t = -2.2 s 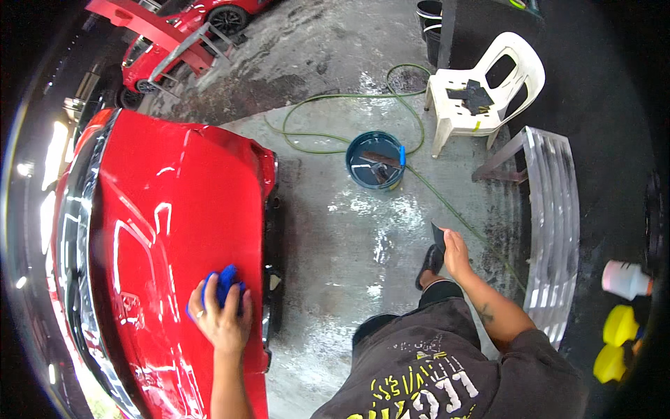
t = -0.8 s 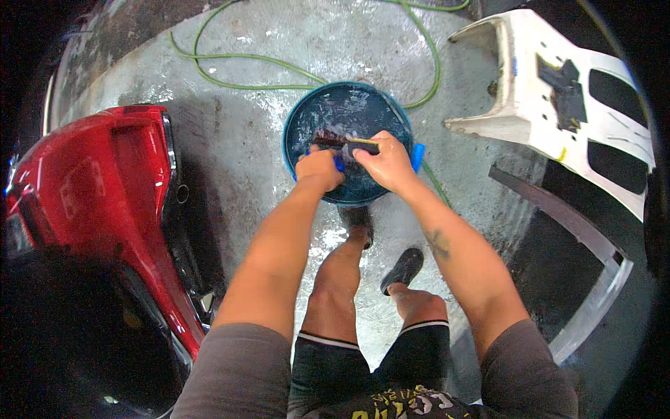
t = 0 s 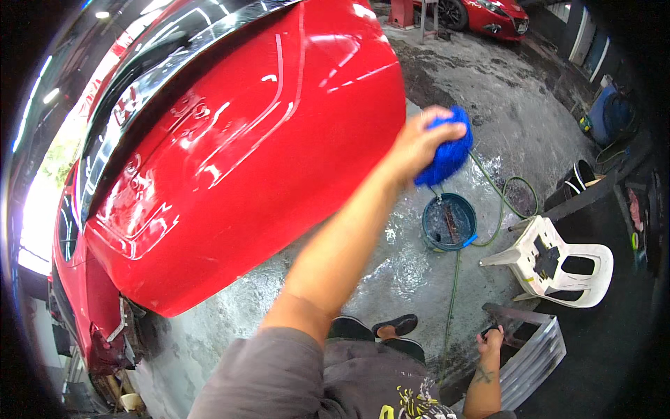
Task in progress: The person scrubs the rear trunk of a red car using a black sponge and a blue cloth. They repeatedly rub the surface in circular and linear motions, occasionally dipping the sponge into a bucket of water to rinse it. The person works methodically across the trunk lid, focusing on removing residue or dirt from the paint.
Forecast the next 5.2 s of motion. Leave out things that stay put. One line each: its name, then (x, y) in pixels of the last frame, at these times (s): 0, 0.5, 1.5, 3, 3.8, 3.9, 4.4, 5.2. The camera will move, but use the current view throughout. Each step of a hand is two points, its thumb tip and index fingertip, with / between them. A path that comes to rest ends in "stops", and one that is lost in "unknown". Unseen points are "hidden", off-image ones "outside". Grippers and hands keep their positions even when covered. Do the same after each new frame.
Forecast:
blue cloth: (447, 148) (211, 140) (192, 144) (196, 143) (199, 140) (200, 141) (194, 146) (206, 137)
black sponge pad: (490, 332) (453, 318) (237, 214) (337, 214) (392, 171) (398, 166) (413, 136) (351, 193)
left hand: (455, 131)/(455, 126) (216, 160)/(219, 135) (206, 165)/(204, 139) (208, 161)/(206, 135) (207, 161)/(205, 136) (206, 162)/(205, 137) (200, 166)/(200, 143) (218, 155)/(217, 129)
right hand: (490, 323)/(491, 320) (333, 176)/(346, 154) (221, 232)/(240, 205) (299, 228)/(329, 212) (348, 190)/(376, 175) (366, 173)/(392, 161) (396, 141)/(407, 132) (316, 200)/(346, 184)

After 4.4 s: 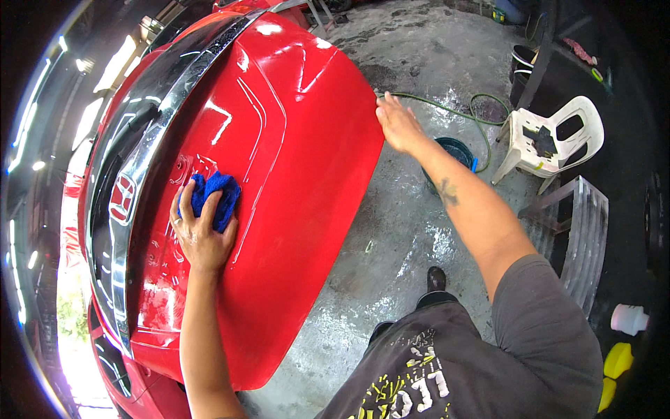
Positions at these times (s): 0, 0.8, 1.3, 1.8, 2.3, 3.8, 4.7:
blue cloth: (213, 200) (221, 186) (220, 187) (239, 156) (256, 130) (248, 136) (249, 134)
black sponge pad: (384, 101) (368, 168) (354, 197) (353, 153) (377, 117) (322, 143) (305, 133)
left hand: (226, 217)/(217, 193) (239, 197)/(228, 172) (241, 196)/(229, 177) (264, 156)/(250, 143) (273, 139)/(262, 123) (272, 135)/(263, 121) (269, 135)/(264, 123)
right hand: (375, 111)/(378, 101) (343, 191)/(358, 166) (329, 222)/(346, 193) (316, 179)/(348, 145) (379, 108)/(377, 110) (310, 170)/(322, 138) (294, 154)/(306, 123)

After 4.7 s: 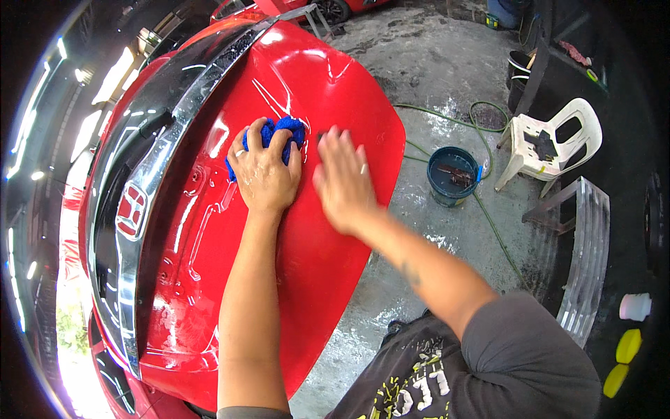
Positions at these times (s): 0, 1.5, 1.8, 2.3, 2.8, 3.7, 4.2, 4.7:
blue cloth: (272, 141) (270, 140) (274, 136) (269, 138) (272, 134) (266, 127) stops
black sponge pad: (330, 141) (342, 216) (378, 117) (387, 174) (395, 129) (387, 130) (375, 108) (346, 68)
left hand: (293, 143)/(288, 130) (289, 142)/(285, 130) (295, 139)/(289, 125) (291, 140)/(286, 127) (292, 141)/(287, 126) (277, 131)/(266, 120) stops
right hand: (319, 163)/(330, 131) (335, 232)/(342, 195) (365, 136)/(379, 119) (375, 186)/(390, 163) (388, 145)/(395, 125) (393, 148)/(386, 118) (384, 128)/(376, 98) (356, 87)/(349, 62)

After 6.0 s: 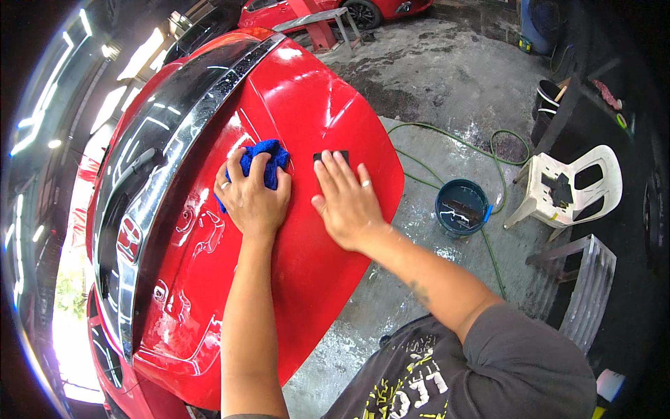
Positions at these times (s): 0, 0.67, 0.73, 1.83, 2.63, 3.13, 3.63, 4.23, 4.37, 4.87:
black sponge pad: (331, 160) (367, 122) (373, 135) (398, 194) (402, 193) (371, 109) (354, 89) (367, 262) (399, 210) (403, 206)
left hand: (276, 170)/(266, 157) (274, 171)/(264, 157) (273, 171)/(263, 157) (272, 170)/(262, 157) (276, 167)/(265, 153) (272, 172)/(263, 158) (270, 174)/(260, 160) (280, 162)/(268, 147) (288, 157)/(276, 142) (289, 159)/(276, 144)
right hand: (314, 188)/(324, 154) (359, 152)/(359, 123) (369, 166)/(369, 137) (386, 226)/(390, 195) (388, 214)/(393, 185) (374, 145)/(368, 116) (357, 110)/(350, 90) (355, 288)/(364, 257) (379, 234)/(395, 206) (380, 226)/(397, 199)

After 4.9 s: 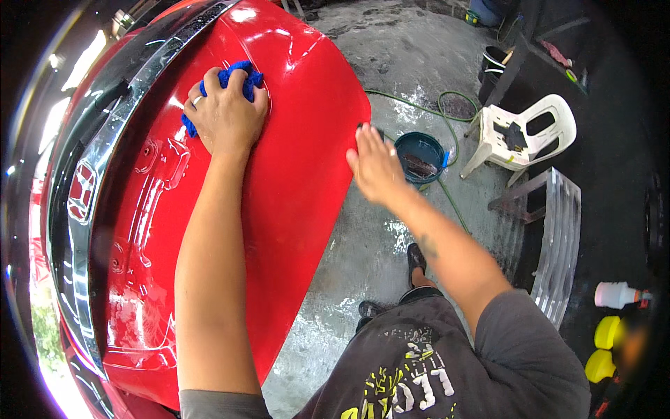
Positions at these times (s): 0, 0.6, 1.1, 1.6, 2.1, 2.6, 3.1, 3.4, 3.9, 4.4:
black sponge pad: (368, 133) (405, 119) (365, 89) (356, 76) (347, 63) (338, 50) (329, 39) (304, 89) (320, 176) (440, 114)
left hand: (254, 87)/(240, 75) (248, 94)/(231, 65) (258, 88)/(239, 82) (260, 86)/(243, 75) (262, 83)/(246, 75) (266, 82)/(251, 72) (262, 85)/(248, 75) (249, 95)/(236, 85) stops
right hand: (348, 154)/(361, 129) (415, 111)/(406, 111) (363, 104)/(366, 80) (315, 127)/(328, 100) (318, 82)/(333, 63) (320, 57)/(331, 45) (313, 44)/(325, 37) (290, 121)/(301, 89) (303, 217)/(315, 174) (452, 107)/(441, 114)

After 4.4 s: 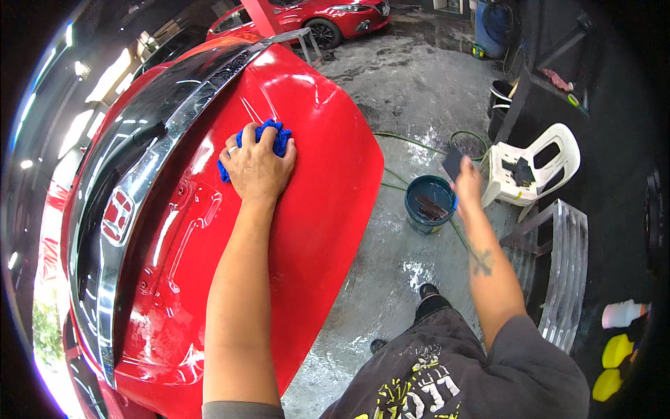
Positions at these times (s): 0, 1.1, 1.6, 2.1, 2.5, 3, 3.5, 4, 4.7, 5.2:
blue cloth: (262, 141) (236, 79) (228, 83) (222, 85) (224, 84) (228, 72) (233, 60) (229, 64) (233, 61) (236, 58)
black sponge pad: (453, 163) (344, 121) (337, 105) (310, 89) (299, 76) (298, 38) (282, 51) (266, 65) hidden hidden
left hand: (289, 141)/(272, 132) (250, 90)/(246, 72) (240, 94)/(237, 70) (236, 97)/(231, 71) (238, 97)/(232, 69) (243, 74)/(231, 67) (246, 59)/(231, 56) (241, 65)/(226, 61) (244, 61)/(230, 59) (246, 59)/(232, 57)
right hand: (465, 156)/(454, 163) (360, 134)/(345, 108) (341, 112)/(332, 93) (316, 96)/(307, 79) (307, 86)/(298, 68) (300, 45)/(294, 42) (273, 65)/(275, 52) (264, 84)/(265, 67) (277, 60)/(279, 50) (295, 59)/(289, 49)

